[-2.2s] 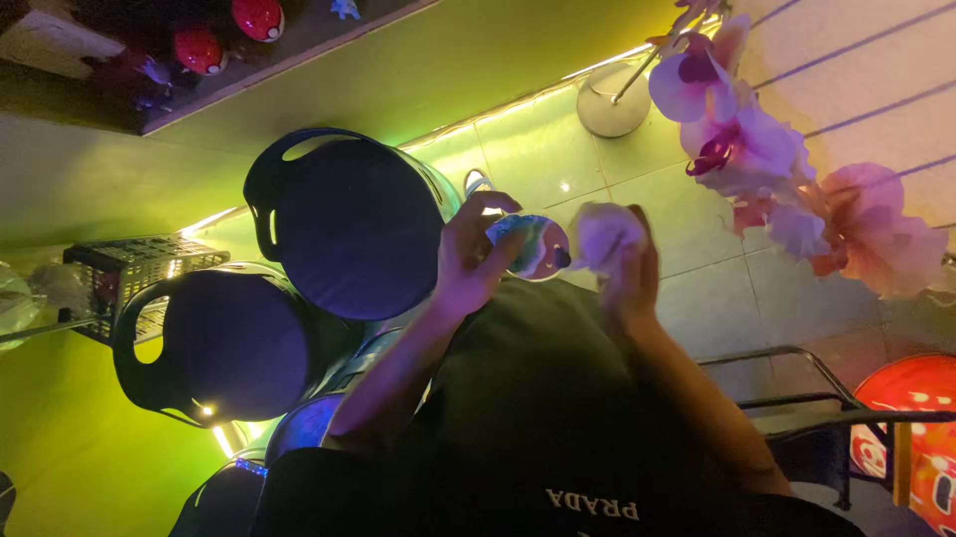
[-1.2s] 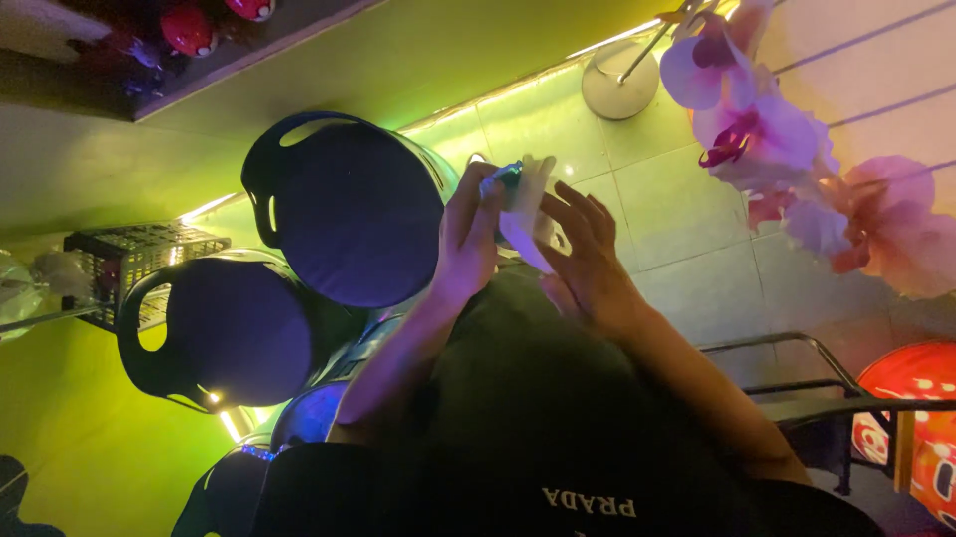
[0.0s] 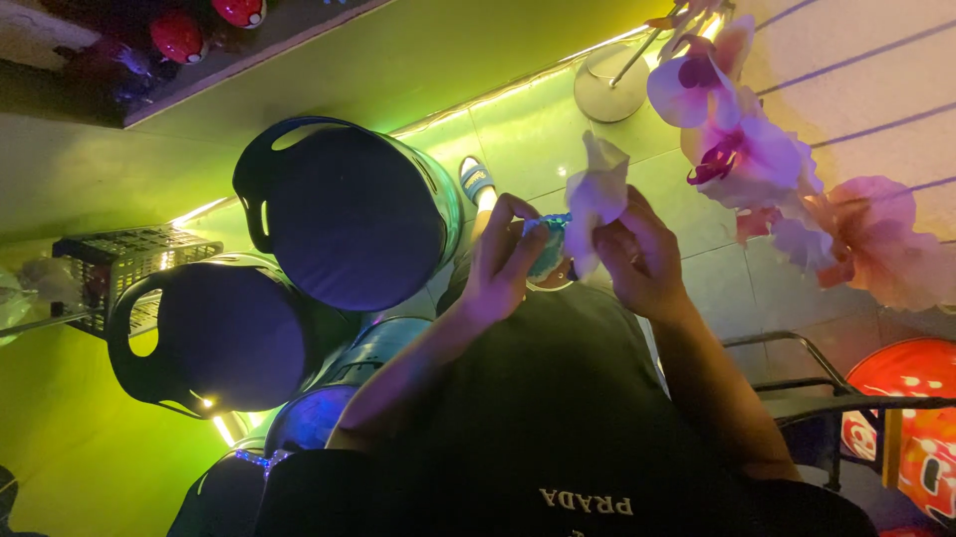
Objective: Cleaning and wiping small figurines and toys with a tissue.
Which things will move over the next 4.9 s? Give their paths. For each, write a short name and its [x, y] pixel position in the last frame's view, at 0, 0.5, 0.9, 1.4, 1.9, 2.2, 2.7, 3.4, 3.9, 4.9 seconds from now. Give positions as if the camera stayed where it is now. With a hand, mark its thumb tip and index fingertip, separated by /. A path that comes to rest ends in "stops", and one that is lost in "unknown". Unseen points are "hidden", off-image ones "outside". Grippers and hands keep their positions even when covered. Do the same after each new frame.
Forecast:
blue wave-shaped figurine on round base: [548, 249] [548, 254] [559, 247] [557, 179] [551, 195] [516, 192] [537, 221] [511, 199] [551, 261] [537, 225]
white tissue: [596, 194] [574, 209] [572, 198] [536, 207] [538, 225] [528, 253] [582, 227] [557, 195] [558, 211] [587, 178]
left hand: [540, 230]/[536, 227] [538, 265]/[543, 222] [551, 256]/[555, 257] [531, 223]/[552, 223] [530, 220]/[543, 243] [491, 210]/[522, 205] [528, 228]/[542, 216] [505, 206]/[531, 199] [508, 284]/[547, 234] [505, 205]/[537, 205]
right hand: [599, 235]/[590, 198] [562, 235]/[578, 215] [574, 227]/[577, 206] [554, 258]/[546, 213] [567, 242]/[542, 216] [562, 261]/[539, 249] [577, 246]/[569, 224] [552, 251]/[578, 189] [586, 228]/[562, 194] [609, 210]/[603, 177]

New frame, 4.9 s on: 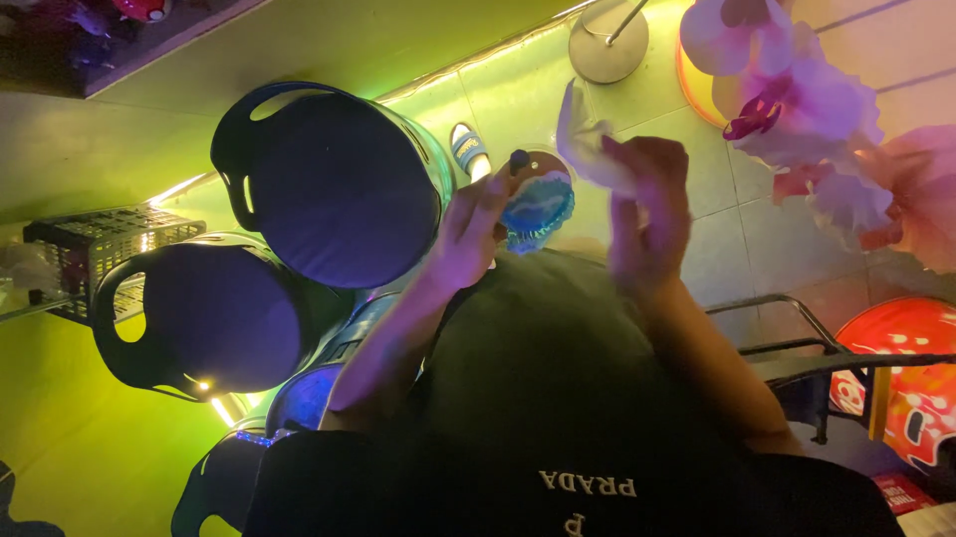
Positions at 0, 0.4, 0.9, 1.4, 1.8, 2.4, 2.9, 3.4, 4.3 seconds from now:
blue wave-shaped figurine on round base: [533, 200] [526, 205] [523, 186] [547, 216] [437, 140] [325, 38] [319, 12] outside outside
white tissue: [589, 148] [530, 193] [561, 148] [561, 174] [540, 173] [522, 164] [471, 114] [437, 76] [437, 39]
small crumpled white tissue scrap: hidden hidden hidden hidden hidden [373, 161] [362, 112] [351, 102] [338, 78]
left hand: [499, 179]/[533, 178] [483, 181]/[519, 174] [478, 179]/[503, 153] [527, 221]/[524, 194] [423, 151]/[424, 170] [334, 70]/[350, 71] [321, 40]/[330, 37] [312, 4]/[329, 28] outside
right hand: [612, 182]/[606, 146] [537, 243]/[521, 215] [548, 220]/[537, 225] [585, 183]/[561, 168] [574, 181]/[545, 178] [559, 157]/[531, 159] [501, 106]/[482, 129] [458, 54]/[446, 92] [458, 16]/[444, 58]

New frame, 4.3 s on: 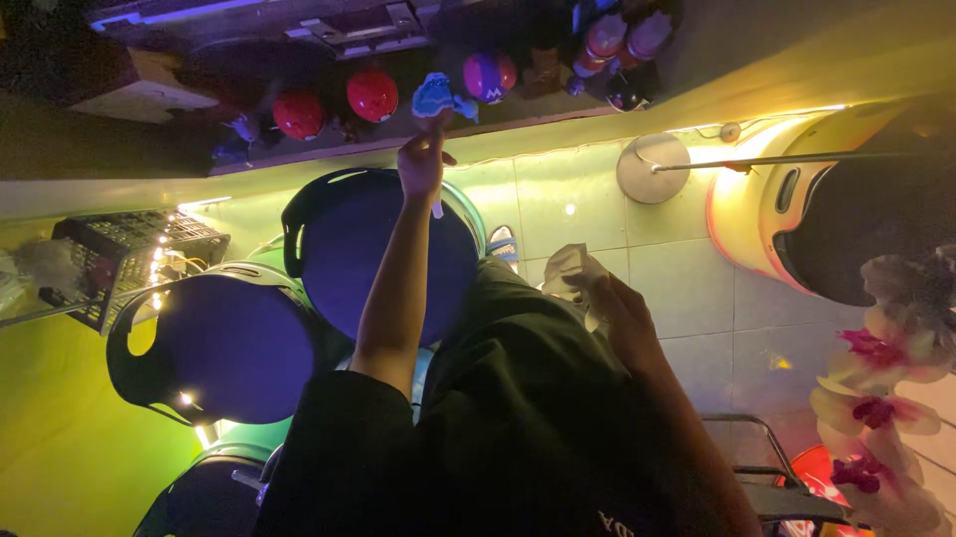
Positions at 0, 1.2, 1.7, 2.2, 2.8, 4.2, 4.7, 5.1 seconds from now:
blue wave-shaped figurine on round base: [433, 101] [434, 77] [431, 72] [431, 70] stops
tiny light-blue creature figurine: [466, 109] [451, 101] [439, 88] [426, 87] [428, 80] [433, 78] stops
small crumpled white tissue scrap: [436, 209] hidden [389, 151] hidden hidden [379, 135] stops
left hand: [441, 127]/[446, 137] [457, 111]/[443, 90] [438, 92]/[424, 72] [428, 96]/[413, 73] [437, 82]/[422, 60] [433, 86]/[426, 60] [439, 86]/[427, 56] [430, 74]/[424, 50]

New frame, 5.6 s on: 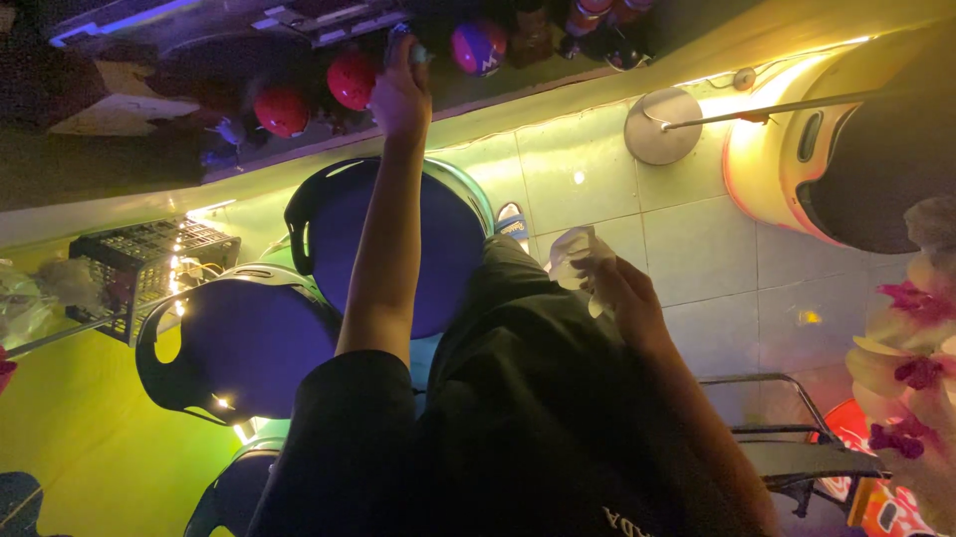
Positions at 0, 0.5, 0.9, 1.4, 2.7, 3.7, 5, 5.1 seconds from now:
blue wave-shaped figurine on round base: [405, 45] [408, 45] [408, 41] [424, 49] stops
left hand: [422, 56]/[411, 37] [432, 56]/[419, 33] [413, 58]/[383, 32] [428, 73]/[401, 52] [438, 74]/[423, 54] [421, 64]/[415, 38] [432, 52]/[409, 26] [434, 52]/[412, 24]

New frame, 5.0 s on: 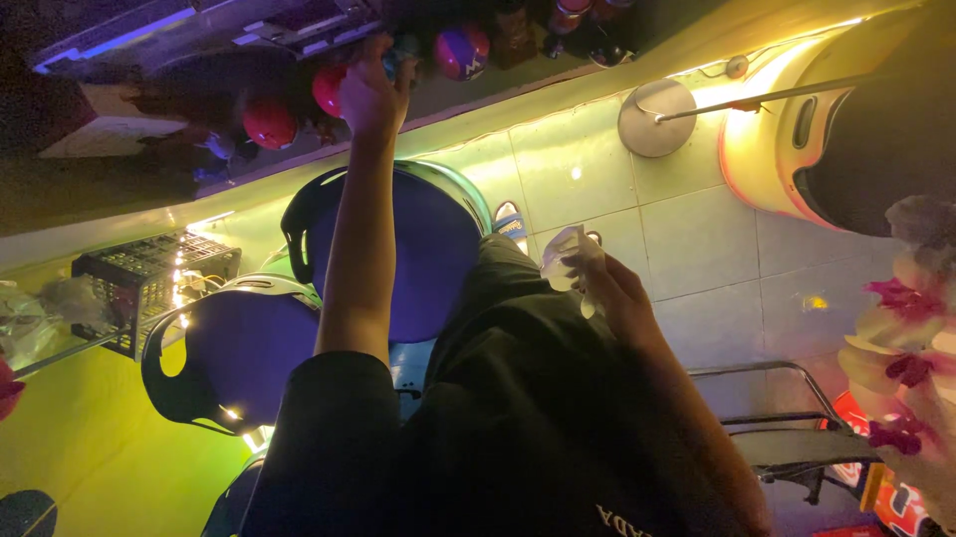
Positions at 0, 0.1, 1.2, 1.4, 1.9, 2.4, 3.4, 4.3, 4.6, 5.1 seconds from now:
left hand: [413, 62]/[388, 38] [415, 62]/[392, 35] [425, 99]/[404, 64] [417, 102]/[400, 64] [420, 94]/[401, 64] [405, 71]/[386, 43] [409, 83]/[397, 55] [410, 79]/[395, 45] [411, 76]/[394, 45] [406, 77]/[388, 50]

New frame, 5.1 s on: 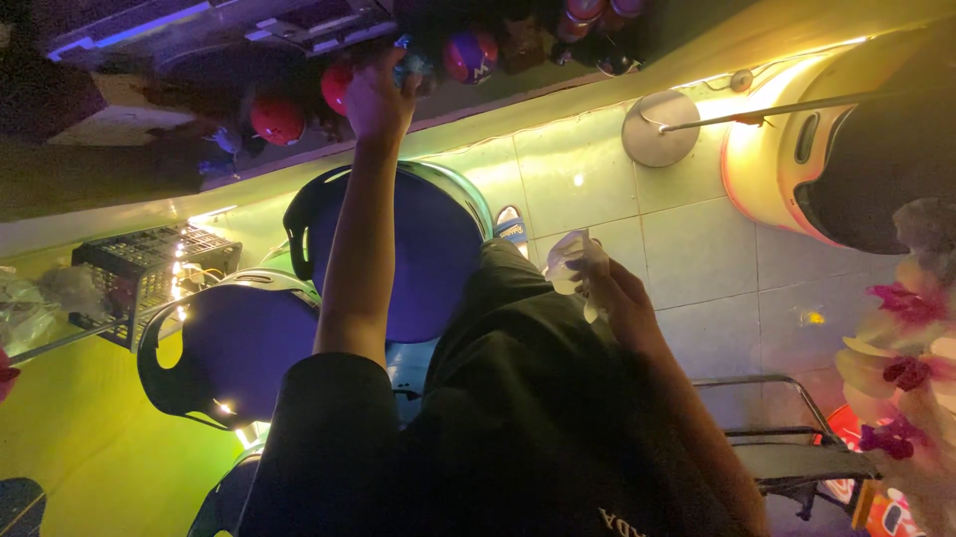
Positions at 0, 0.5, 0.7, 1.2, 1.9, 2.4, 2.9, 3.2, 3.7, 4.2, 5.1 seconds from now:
white tissue: [572, 263] [571, 262] [572, 262] [573, 266] [572, 264] [571, 264] [571, 264] [571, 264] [577, 258] [611, 251] [627, 293]
red and white Poké Ball toy: [344, 88] [344, 88] [344, 88] [344, 88] [344, 88] [344, 88] [344, 88] [344, 88] [348, 86] [348, 84] [578, 338]
left hand: [416, 78]/[400, 51] [416, 82]/[397, 51] [417, 78]/[398, 49] [419, 75]/[397, 53] [402, 64]/[396, 60] [401, 65]/[394, 66] [403, 68]/[398, 66] [408, 73]/[397, 67] [375, 88]/[337, 72] [379, 97]/[323, 57] [555, 318]/[574, 277]
right hand: [596, 257]/[572, 265] [595, 259]/[571, 263] [595, 260]/[570, 265] [598, 261]/[573, 269] [595, 262]/[572, 266] [597, 262]/[571, 264] [596, 260]/[571, 265] [595, 262]/[571, 264] [611, 260]/[580, 259] [657, 260]/[613, 242] [618, 313]/[620, 283]

